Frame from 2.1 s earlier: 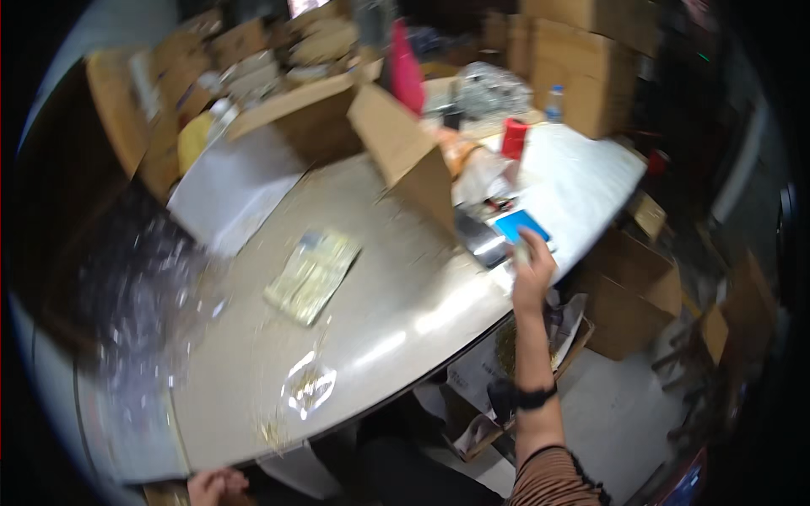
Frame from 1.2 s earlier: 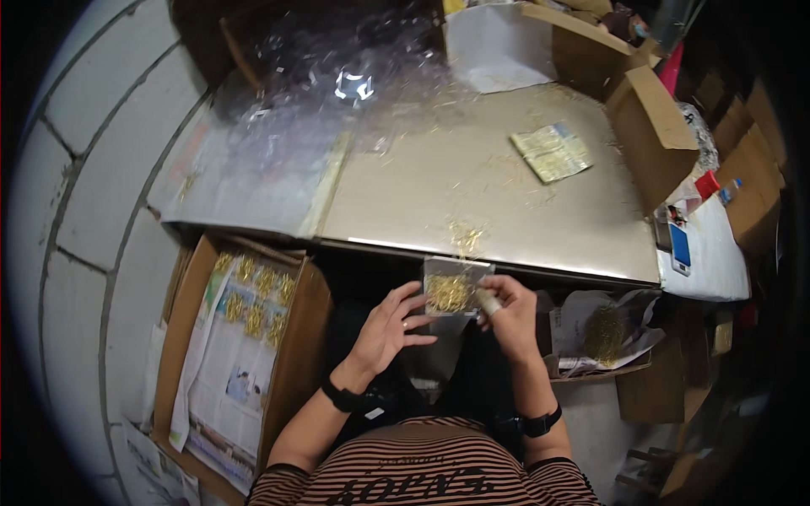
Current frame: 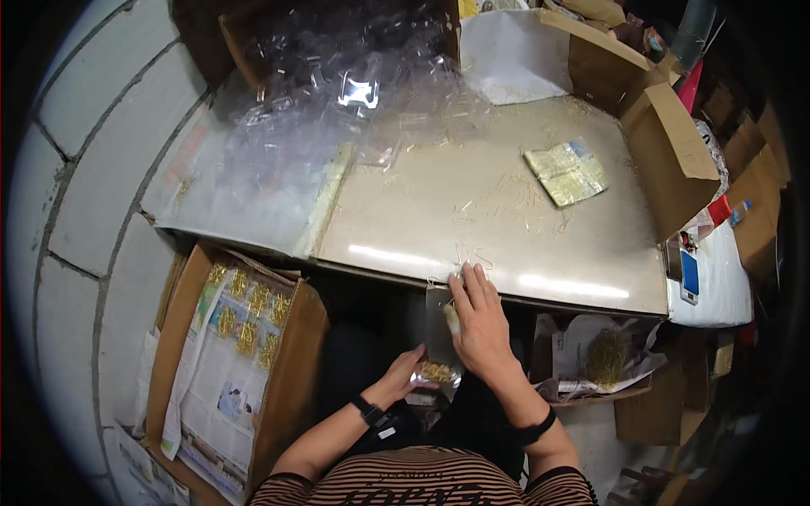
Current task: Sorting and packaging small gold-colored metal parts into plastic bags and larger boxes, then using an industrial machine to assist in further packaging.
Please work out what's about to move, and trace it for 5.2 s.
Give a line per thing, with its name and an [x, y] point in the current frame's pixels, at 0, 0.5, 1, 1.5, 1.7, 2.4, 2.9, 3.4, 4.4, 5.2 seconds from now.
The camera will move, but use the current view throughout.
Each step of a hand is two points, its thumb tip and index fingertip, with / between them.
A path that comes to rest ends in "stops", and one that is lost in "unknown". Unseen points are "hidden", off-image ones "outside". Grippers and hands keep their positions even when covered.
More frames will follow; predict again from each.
clear plastic tray of gold pins: [435, 373] [428, 388] [436, 383] [434, 380] [429, 377] [412, 365] [412, 379] [437, 374] [339, 377] [271, 381]
left hand: [423, 344]/[440, 353] [425, 358]/[440, 375] [433, 353]/[452, 357] [425, 352]/[444, 353] [419, 348]/[442, 351] [407, 367]/[412, 344] [398, 357]/[414, 363] [425, 349]/[441, 355] [304, 353]/[332, 357] [248, 376]/[251, 377]
right hand: [452, 308]/[457, 276] [485, 397]/[471, 383] [453, 394]/[451, 367] [446, 403]/[445, 367] [441, 403]/[436, 370] [495, 372]/[491, 349] [463, 235]/[464, 210] [469, 271]/[468, 246] [478, 381]/[471, 369] [469, 387]/[454, 368]

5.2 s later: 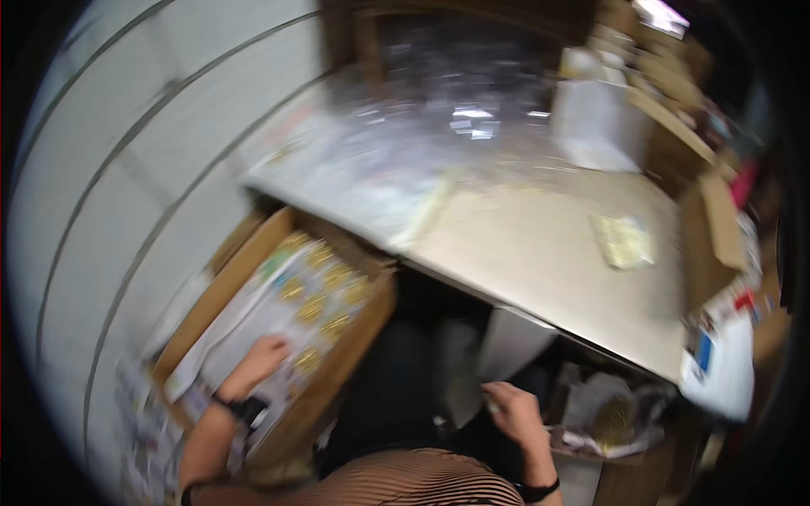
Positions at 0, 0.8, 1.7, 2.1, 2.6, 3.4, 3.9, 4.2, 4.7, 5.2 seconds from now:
folded yellowish paper scraper: [623, 240] [600, 226] [596, 203] [673, 209] [653, 201] [652, 213] stops
pile of loose gold pins: hidden [565, 262] [565, 262] [565, 262] [565, 262] [565, 262] [566, 257] [560, 250] [576, 243] [584, 248]
left hand: [287, 349]/[287, 352] [478, 264]/[483, 270] [457, 256]/[459, 266] [455, 261]/[460, 268] [458, 260]/[461, 267] [459, 267]/[464, 273] [480, 259]/[481, 268] [477, 240]/[476, 239] [386, 191]/[384, 192] [451, 261]/[443, 249]
right hand: [496, 405]/[488, 384] [618, 237]/[626, 227] [606, 232]/[584, 210] [680, 234]/[678, 215] [661, 224]/[660, 200] [594, 170]/[597, 149] [577, 240]/[582, 217] [564, 258]/[571, 234] [558, 264]/[569, 239] [566, 276]/[584, 260]

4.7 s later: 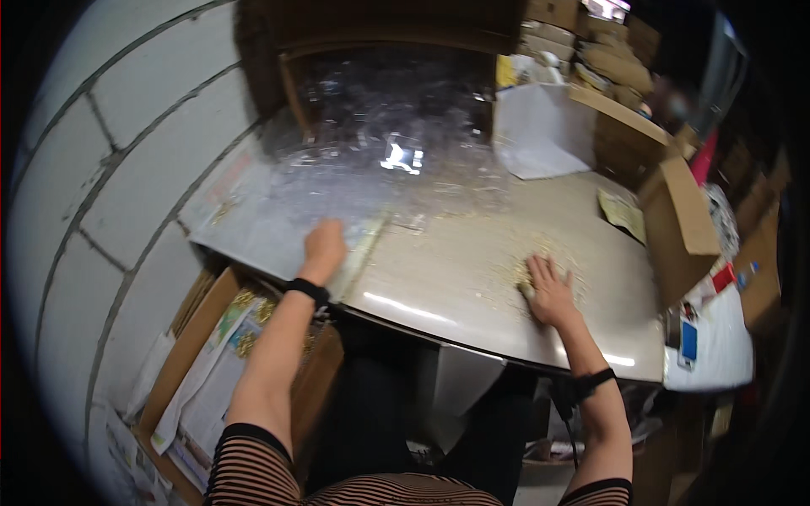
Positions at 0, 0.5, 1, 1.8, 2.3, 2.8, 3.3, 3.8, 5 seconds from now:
clear plastic tray of gold pins: hidden [413, 293] [412, 286] [390, 417] [441, 422] stops
pile of loose gold pins: [538, 263] [545, 267] [543, 271] [533, 260] [561, 268] stops
left hand: [336, 235]/[335, 236] [402, 301]/[394, 290] [402, 284]/[384, 276] [383, 415]/[385, 402] [438, 392]/[453, 396] [430, 394]/[447, 403] [434, 408]/[443, 406] [430, 398]/[443, 403] [435, 398]/[449, 407]
right hand: [522, 287]/[532, 258] [531, 298]/[550, 278] [509, 307]/[531, 283] [504, 297]/[510, 270] [477, 351]/[484, 322] [510, 423]/[500, 398] [476, 292]/[495, 268] [479, 311]/[488, 292] [498, 361]/[506, 334]

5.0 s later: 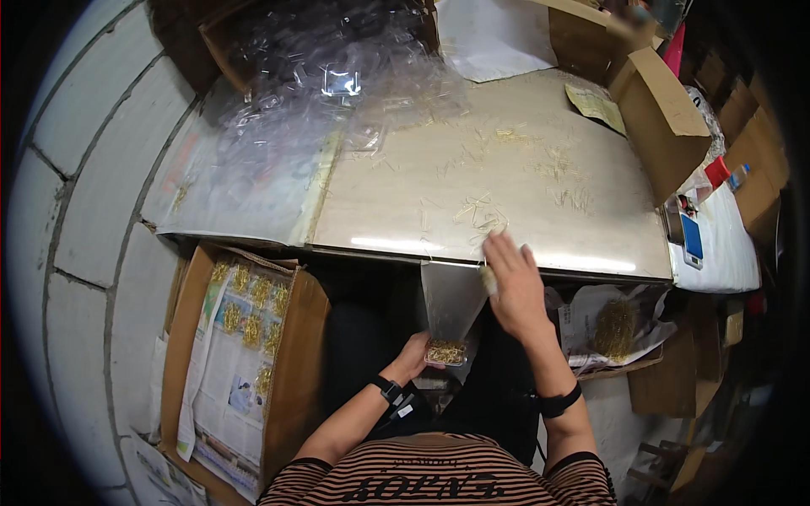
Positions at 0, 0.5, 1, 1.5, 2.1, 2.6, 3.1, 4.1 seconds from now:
clear plastic tray of gold pins: [445, 353] [443, 350] [430, 363] [441, 354] [447, 358] [455, 356] [456, 345] [452, 353]
left hand: [433, 329]/[450, 335] [429, 322]/[448, 328] [425, 343]/[436, 346] [441, 327]/[457, 332] [442, 328]/[455, 328] [456, 333]/[465, 330] [439, 329]/[457, 323] [448, 338]/[461, 325]
right hand: [487, 273]/[489, 242] [496, 345]/[490, 327] [494, 367]/[488, 348] [457, 367]/[455, 342] [462, 368]/[460, 337] [466, 359]/[465, 319] [481, 370]/[484, 355] [452, 382]/[467, 341]

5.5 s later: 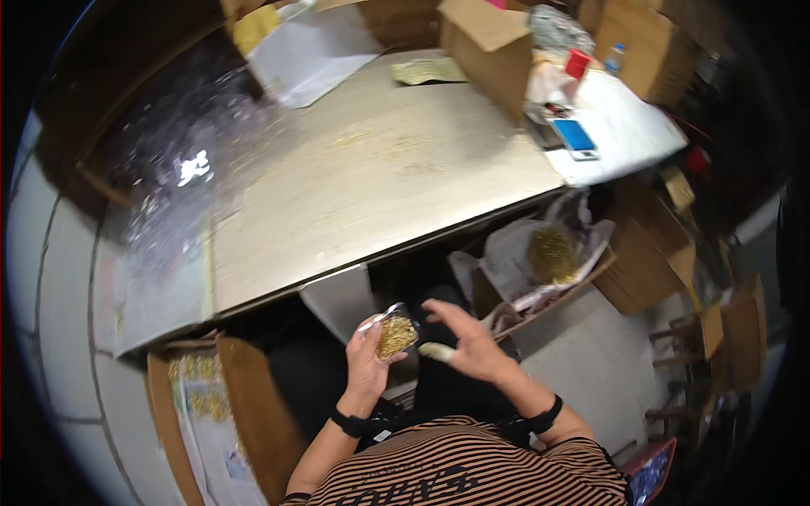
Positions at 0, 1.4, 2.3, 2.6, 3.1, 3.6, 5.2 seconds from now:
clear plastic tray of gold pins: [395, 334] [342, 361] [280, 393] [287, 390] [237, 399] [199, 432] [220, 446]
left hand: [371, 326]/[384, 318] [317, 355]/[334, 343] [253, 398]/[266, 381] [257, 391]/[271, 375] [215, 411]/[220, 395] [181, 443]/[183, 429] [230, 453]/[208, 439]
right hand: [422, 349]/[428, 302] [357, 389]/[330, 358] [303, 418]/[262, 403] [300, 412]/[257, 389] [279, 406]/[241, 389] unknown

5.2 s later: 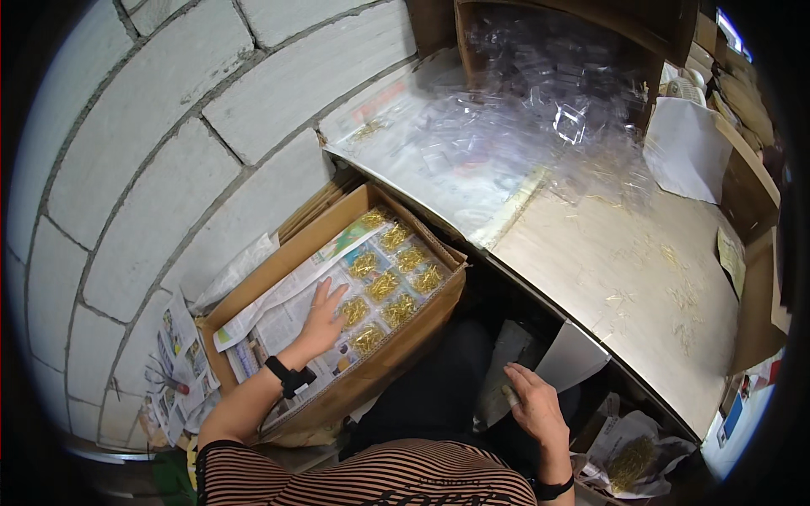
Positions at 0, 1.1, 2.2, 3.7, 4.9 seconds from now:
empty clear plastic tray: hidden hidden [550, 366] [535, 357] [534, 333]
pile of loose gold pins: [664, 268] [660, 260] [633, 293] stops
left hand: [344, 316]/[343, 286] [583, 198]/[576, 178] [557, 331]/[570, 344] [531, 351]/[540, 345] [522, 349]/[538, 316]
right hand: [511, 393]/[510, 370] [660, 281]/[674, 265] [573, 358]/[584, 340] [545, 357]/[553, 347] [534, 342]/[535, 338]

